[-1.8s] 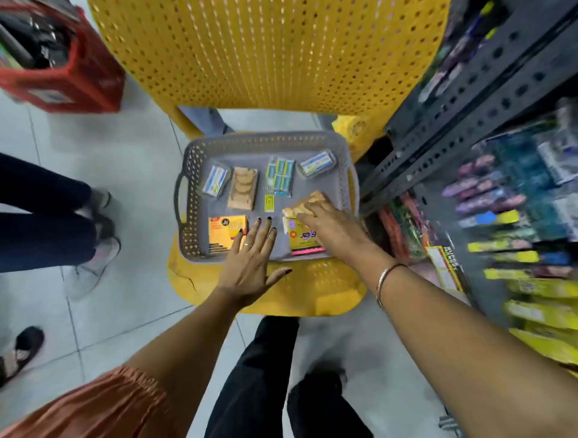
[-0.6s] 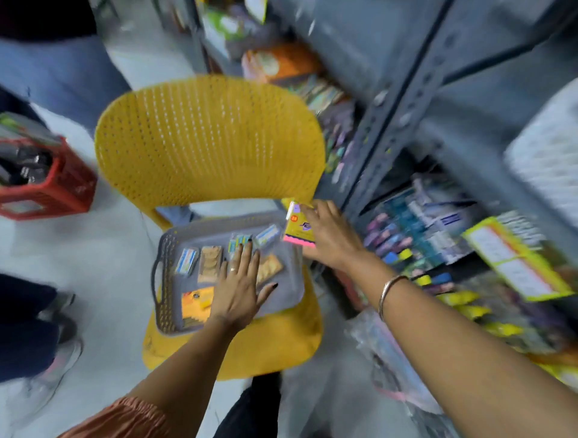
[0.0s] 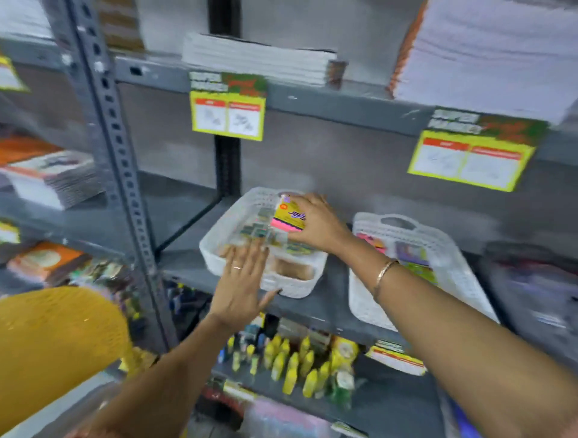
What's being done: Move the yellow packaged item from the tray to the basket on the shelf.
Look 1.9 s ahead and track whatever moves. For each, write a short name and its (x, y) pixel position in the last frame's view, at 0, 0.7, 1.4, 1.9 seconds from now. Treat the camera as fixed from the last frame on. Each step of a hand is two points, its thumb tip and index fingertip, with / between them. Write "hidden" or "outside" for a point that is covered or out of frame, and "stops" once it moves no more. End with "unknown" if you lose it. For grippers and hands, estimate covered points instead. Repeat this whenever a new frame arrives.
yellow and pink sticky note pack: (288, 214) (382, 287) (380, 296) hidden
left hand: (280, 283)/(263, 247) (353, 327)/(341, 296) (334, 335)/(331, 303) outside/(125, 432)
right hand: (285, 236)/(290, 199) (386, 307)/(380, 267) (357, 227)/(354, 223) (135, 340)/(135, 331)

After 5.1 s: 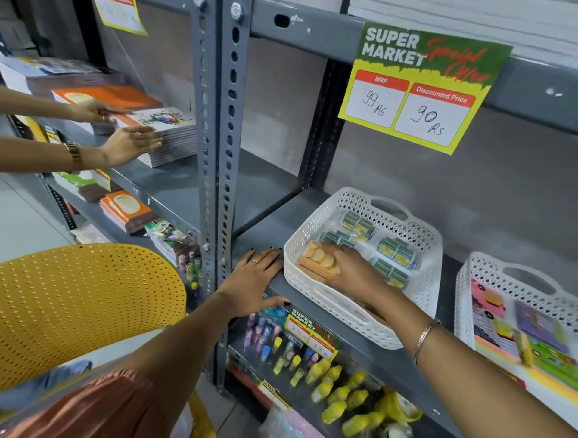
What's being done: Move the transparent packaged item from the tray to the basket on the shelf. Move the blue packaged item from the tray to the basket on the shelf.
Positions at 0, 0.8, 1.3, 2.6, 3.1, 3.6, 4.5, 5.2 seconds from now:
small clear box with blue label: hidden hidden (134, 379) (169, 348) (481, 362) outside outside outside
left hand: (291, 299)/(284, 256) (182, 381)/(167, 347) outside outside/(139, 413) outside/(377, 396) outside outside outside
right hand: (323, 284)/(320, 243) (193, 269)/(194, 236) (156, 385)/(147, 367) (181, 356)/(182, 333) (470, 377)/(466, 332) outside outside outside

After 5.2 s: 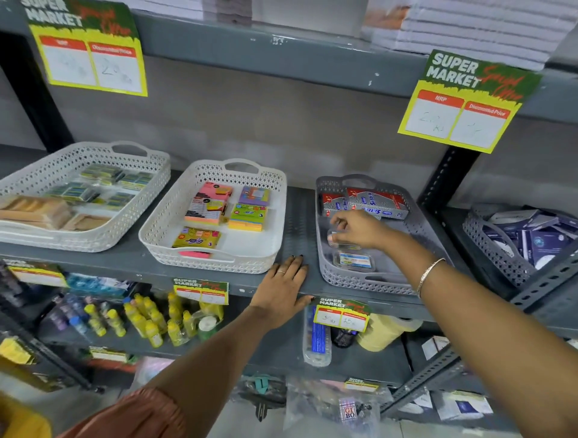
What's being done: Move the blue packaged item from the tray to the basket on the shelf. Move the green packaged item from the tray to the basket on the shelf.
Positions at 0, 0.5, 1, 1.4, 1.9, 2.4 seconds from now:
left hand: (309, 292)/(305, 262) (137, 323)/(129, 288) outside outside outside outside
right hand: (324, 237)/(327, 222) (92, 210)/(97, 191) outside outside outside outside

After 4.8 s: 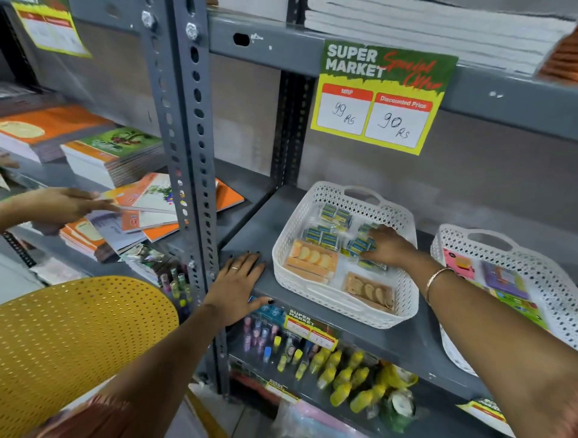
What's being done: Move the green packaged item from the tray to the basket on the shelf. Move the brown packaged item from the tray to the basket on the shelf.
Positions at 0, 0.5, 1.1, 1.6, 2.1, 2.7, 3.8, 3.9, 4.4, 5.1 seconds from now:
brown pack with round pieces: hidden hidden hidden outside outside outside (204, 250) (258, 236) (360, 264) (362, 281)
left hand: (270, 297)/(257, 270) (272, 295)/(257, 270) (269, 294)/(255, 269) outside outside outside (204, 332)/(186, 316) (238, 316)/(221, 300) (271, 302)/(254, 275) (274, 298)/(261, 266)
right hand: (357, 255)/(367, 230) (359, 265)/(365, 236) (301, 214)/(309, 193) (178, 269)/(224, 242) outside outside (213, 263)/(226, 238) (258, 252)/(267, 229) (357, 278)/(367, 261) (369, 306)/(359, 265)

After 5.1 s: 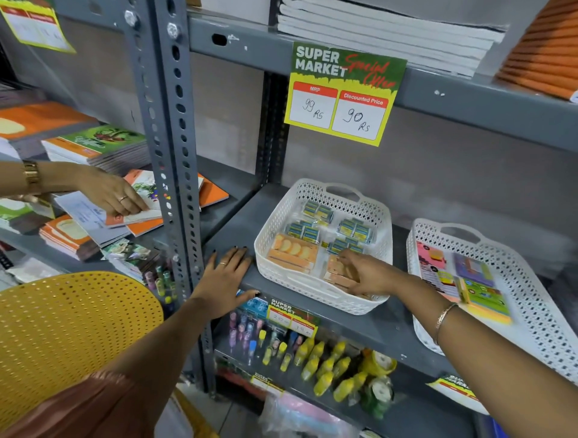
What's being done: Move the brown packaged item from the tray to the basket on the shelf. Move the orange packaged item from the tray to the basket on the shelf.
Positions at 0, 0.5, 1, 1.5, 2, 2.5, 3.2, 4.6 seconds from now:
orange sticky note pack: outside outside outside outside outside outside (457, 296) (526, 356)
left hand: (257, 289)/(245, 259) (190, 376)/(172, 342) outside outside outside outside (403, 386)/(369, 340) (418, 366)/(392, 315)
right hand: (347, 294)/(339, 256) (225, 247)/(226, 228) outside/(86, 422) outside outside outside/(123, 403) (439, 316)/(430, 260) (489, 329)/(474, 288)

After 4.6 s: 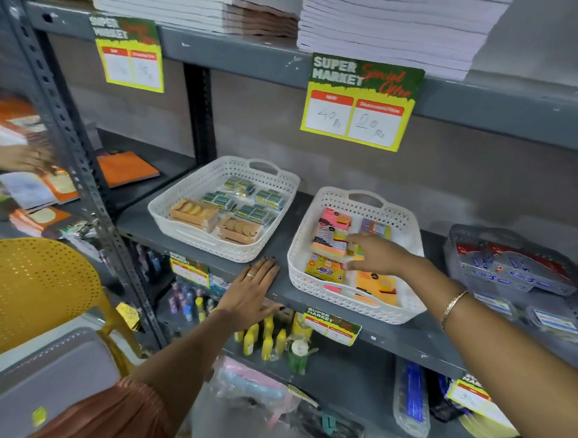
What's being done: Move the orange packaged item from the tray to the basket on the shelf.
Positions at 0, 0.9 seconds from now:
left hand: (283, 302)/(274, 264) outside
right hand: (344, 267)/(343, 237) (0, 358)/outside

